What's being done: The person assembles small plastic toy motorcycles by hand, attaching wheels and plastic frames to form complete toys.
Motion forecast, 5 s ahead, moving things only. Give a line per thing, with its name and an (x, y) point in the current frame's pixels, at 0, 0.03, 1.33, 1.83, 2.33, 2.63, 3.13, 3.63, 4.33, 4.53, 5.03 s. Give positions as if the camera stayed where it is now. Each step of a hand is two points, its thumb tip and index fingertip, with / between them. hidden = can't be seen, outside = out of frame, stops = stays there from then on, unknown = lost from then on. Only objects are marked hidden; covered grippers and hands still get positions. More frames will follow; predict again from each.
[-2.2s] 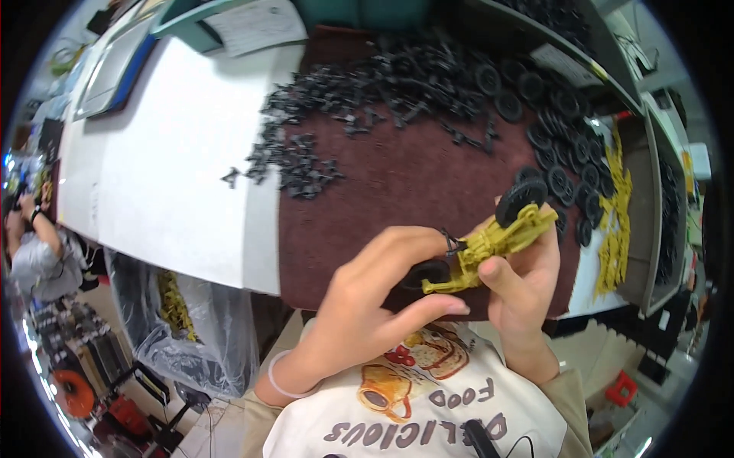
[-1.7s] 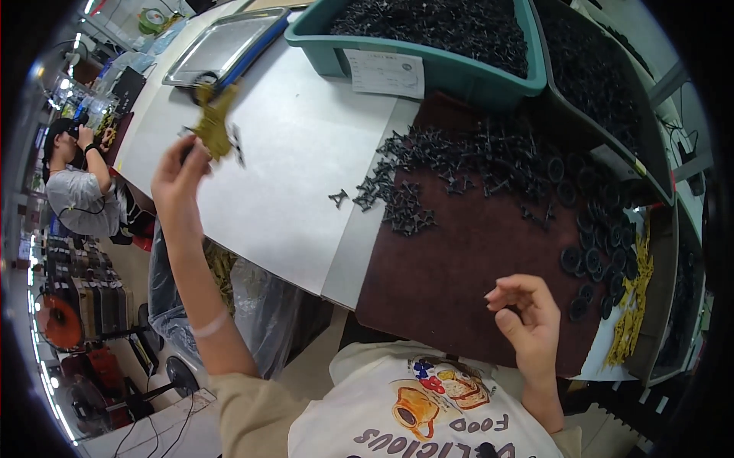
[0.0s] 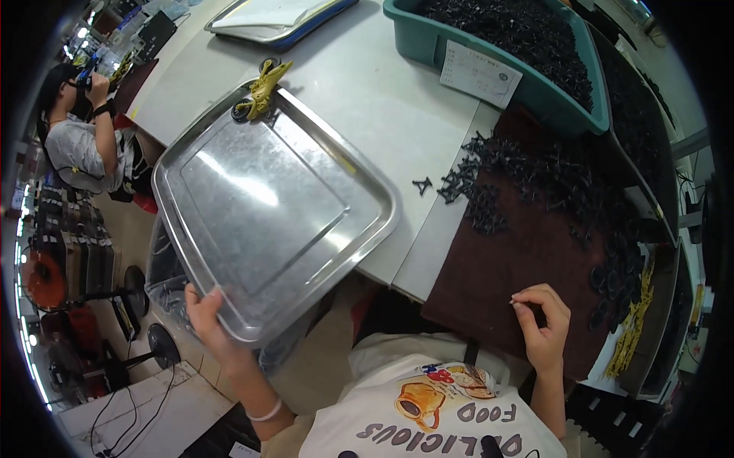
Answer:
yellow toy motorcycle: (263, 89) (261, 92) (274, 157) (499, 297) (498, 351) (500, 348) (504, 334) (511, 337) (509, 324) (508, 328) (515, 340)
rectangular metal tray: (266, 206) (266, 210) (342, 195) stops
left hand: (210, 289)/(208, 275) (219, 293)/(216, 279) (264, 152)/(259, 153) (498, 339)/(467, 256) (514, 369)/(522, 325) (517, 369)/(522, 323) (505, 395)/(509, 316) (511, 382)/(510, 325) (498, 337)/(457, 235) (493, 340)/(485, 292) (497, 329)/(512, 315)
right hand: (518, 307)/(518, 301) (517, 308)/(518, 302) (521, 315)/(524, 305) (513, 339)/(526, 314) (533, 343)/(547, 330) (531, 344)/(544, 330) (509, 374)/(533, 319) (518, 369)/(540, 329) (519, 348)/(545, 323) (518, 342)/(540, 330) (519, 365)/(536, 329)

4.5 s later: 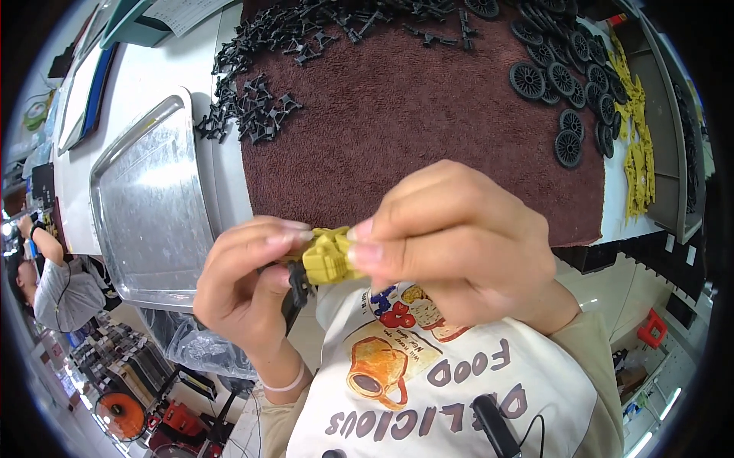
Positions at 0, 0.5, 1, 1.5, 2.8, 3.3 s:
yellow toy motorcycle: (328, 256) (353, 270) (338, 218) (108, 199) (113, 175) (115, 173)
left hand: (322, 281)/(279, 218) (349, 250)/(332, 232) (304, 231)/(289, 199) (98, 204)/(101, 199) (113, 197)/(108, 191) (107, 181)/(105, 170)
right hand: (372, 266)/(365, 247) (366, 316)/(359, 247) (364, 261)/(355, 194) (396, 195)/(379, 176) (405, 178)/(386, 172) (401, 177)/(382, 171)

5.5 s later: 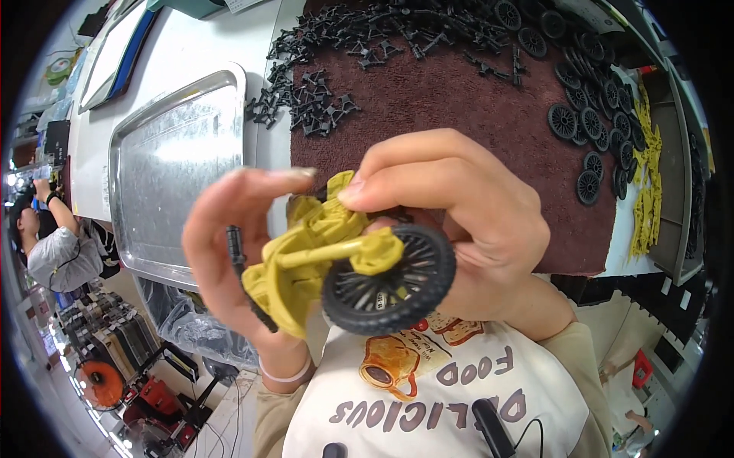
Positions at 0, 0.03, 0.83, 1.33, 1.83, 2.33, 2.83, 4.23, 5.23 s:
yellow toy motorcycle: (323, 246) (329, 242) (360, 240) (367, 231) (393, 246) (392, 232) (400, 198) (403, 213) (395, 242)
left hand: (319, 265)/(252, 188) (335, 279)/(246, 190) (407, 293)/(329, 229) (418, 274)/(339, 213) (437, 297)/(373, 215) (428, 322)/(303, 182) (388, 250)/(354, 232) (411, 321)/(391, 311) (414, 293)/(364, 222)
right hand: (359, 226)/(360, 188) (361, 225)/(362, 187) (384, 209)/(384, 184) (389, 208)/(387, 181) (405, 267)/(397, 199) (426, 256)/(404, 203) (430, 237)/(433, 195) (451, 262)/(463, 260) (437, 251)/(441, 218)

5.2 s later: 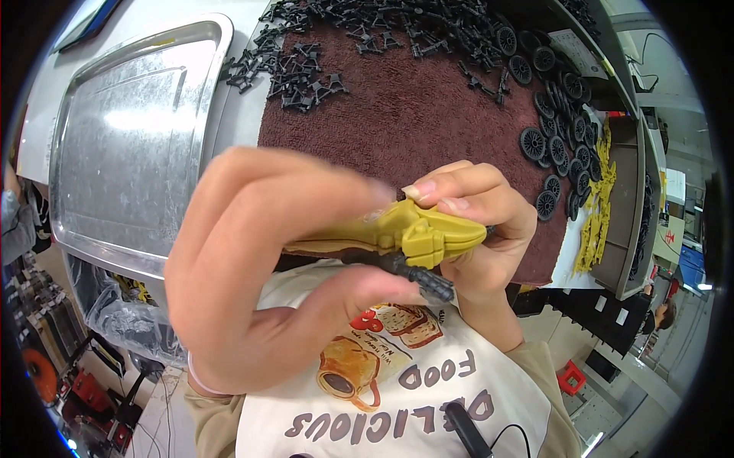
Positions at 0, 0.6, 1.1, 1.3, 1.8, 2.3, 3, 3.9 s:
yellow toy motorcycle: (384, 232) (396, 250) (405, 263) (404, 257) (411, 262) (413, 263) (101, 80) (87, 106)
left hand: (405, 289)/(362, 205) (383, 271)/(410, 250) (369, 276)/(381, 236) (358, 264)/(380, 229) (373, 263)/(393, 239) (367, 274)/(394, 237) (106, 109)/(94, 105) (85, 102)/(81, 94)
right hand: (418, 247)/(436, 213) (432, 315)/(440, 252) (430, 326)/(434, 277) (422, 344)/(458, 282) (430, 338)/(476, 293) (422, 337)/(454, 267) (455, 319)/(501, 156) (423, 211)/(424, 198)

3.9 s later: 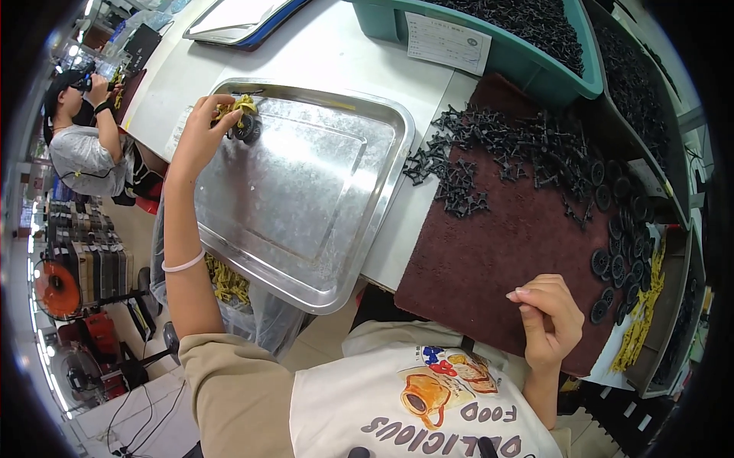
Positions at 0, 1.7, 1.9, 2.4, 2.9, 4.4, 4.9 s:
yellow toy motorcycle: (237, 117) (284, 186) (450, 287) (508, 305) (502, 313) (515, 310) (522, 302)
left hand: (238, 113)/(231, 102) (298, 194)/(268, 171) (414, 278)/(431, 248) (497, 342)/(500, 316) (503, 355)/(503, 350) (499, 345)/(500, 304) (490, 359)/(489, 299)
right hand: (517, 304)/(521, 295) (503, 299)/(507, 281) (461, 325)/(493, 252) (504, 322)/(525, 307) (519, 325)/(533, 315) (532, 366)/(537, 293) (526, 344)/(545, 287)

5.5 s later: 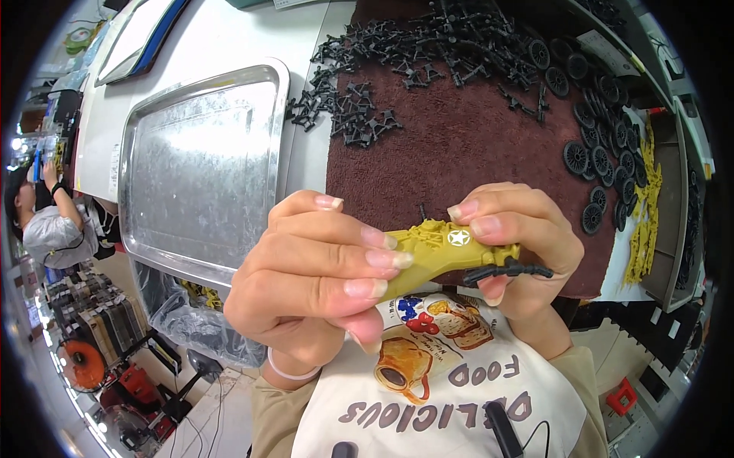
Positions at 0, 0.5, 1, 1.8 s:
yellow toy motorcycle: (434, 250) (436, 244) (426, 219) (223, 230)
left hand: (389, 358)/(364, 295) (365, 326)/(349, 269) (387, 257)/(355, 207) (208, 245)/(192, 234)
right hand: (463, 307)/(470, 226) (476, 312)/(464, 218) (460, 248)/(447, 186) (471, 197)/(453, 170)

